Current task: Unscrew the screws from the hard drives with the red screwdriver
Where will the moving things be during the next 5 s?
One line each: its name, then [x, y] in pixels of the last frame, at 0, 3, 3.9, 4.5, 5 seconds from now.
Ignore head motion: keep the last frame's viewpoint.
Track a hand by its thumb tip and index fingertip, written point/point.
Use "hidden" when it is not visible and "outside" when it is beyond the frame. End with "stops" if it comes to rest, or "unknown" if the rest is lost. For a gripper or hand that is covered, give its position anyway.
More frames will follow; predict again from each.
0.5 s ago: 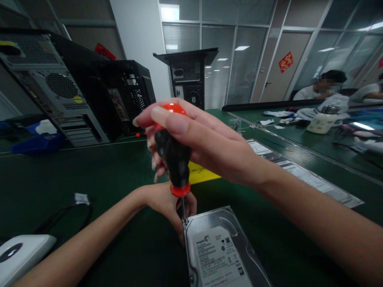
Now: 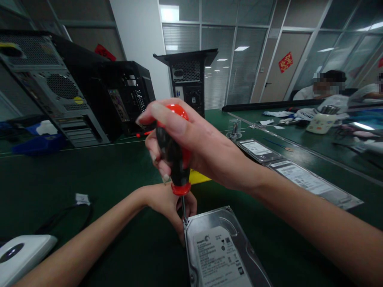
red and black screwdriver: [178, 165] hidden [242, 138] [245, 138] [237, 141]
left hand: [183, 243]/[193, 223] [222, 235]/[229, 195] [227, 228]/[230, 196] stops

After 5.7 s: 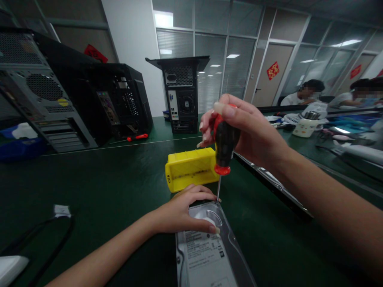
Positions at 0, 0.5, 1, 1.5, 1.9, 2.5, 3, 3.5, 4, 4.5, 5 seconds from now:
right hand: [217, 105]/[222, 118] [219, 103]/[219, 117] [228, 101]/[208, 116] [224, 108]/[218, 119] [223, 111]/[221, 116] [220, 114]/[219, 120] [231, 98]/[219, 122] [228, 105]/[217, 120] [228, 115]/[228, 121] [218, 116]/[220, 118] [224, 104]/[214, 117]

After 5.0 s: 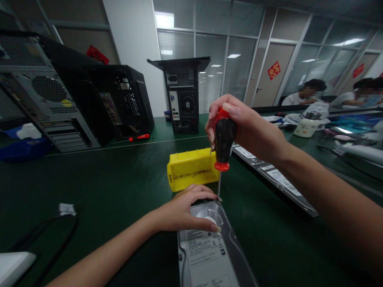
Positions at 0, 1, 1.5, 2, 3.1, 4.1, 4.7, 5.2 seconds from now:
right hand: [225, 106]/[215, 118] [228, 109]/[229, 117] [232, 106]/[220, 113] [232, 114]/[224, 114] [228, 110]/[219, 116] [232, 107]/[221, 122] [225, 113]/[226, 118] [229, 106]/[219, 124]

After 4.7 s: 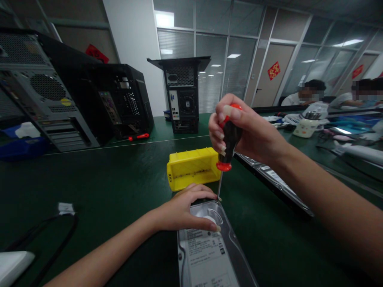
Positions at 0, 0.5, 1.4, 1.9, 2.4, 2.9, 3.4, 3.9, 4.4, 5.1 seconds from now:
red and black screwdriver: [227, 150] [223, 153] [223, 152] [228, 153] [230, 152] [218, 152] [225, 149] [223, 151] [220, 151] [260, 155]
left hand: [217, 234]/[221, 201] [218, 234]/[222, 201] [219, 234]/[222, 201] [218, 235]/[222, 201] [218, 234]/[222, 201] [218, 235]/[222, 201] [213, 244]/[219, 200] stops
right hand: [225, 112]/[227, 117] [230, 106]/[219, 123] [225, 107]/[214, 120] [226, 119]/[223, 123] [216, 122]/[221, 124] [217, 115]/[204, 130] [226, 116]/[217, 122] [222, 114]/[215, 127] [224, 115]/[209, 112] [267, 145]/[268, 120]

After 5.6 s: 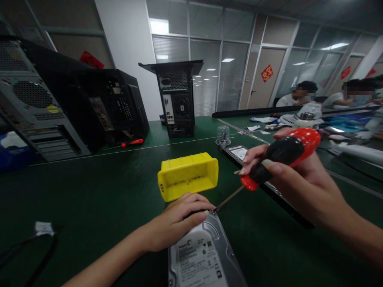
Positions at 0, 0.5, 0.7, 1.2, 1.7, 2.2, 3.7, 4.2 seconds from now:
red and black screwdriver: [266, 168] [260, 166] [263, 167] [269, 172] [271, 175] [269, 170] [268, 173] [255, 170]
right hand: [268, 163]/[273, 138] [283, 144]/[266, 131] [282, 150]/[273, 137] [317, 135]/[269, 139] [307, 154]/[273, 151] [313, 138]/[276, 127] [296, 142]/[276, 137] [283, 144]/[261, 138]

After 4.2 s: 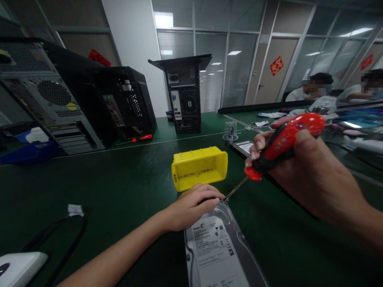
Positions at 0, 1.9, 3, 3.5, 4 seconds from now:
red and black screwdriver: [271, 157] [266, 157] [273, 158] [319, 151] [304, 167]
left hand: [220, 200]/[228, 200] [225, 234]/[227, 201] [226, 235]/[227, 201] [225, 234]/[229, 200] [224, 232]/[229, 199]
right hand: [299, 132]/[277, 128] [293, 132]/[270, 116] [278, 146]/[275, 126] [328, 132]/[312, 105] [308, 157]/[297, 130]

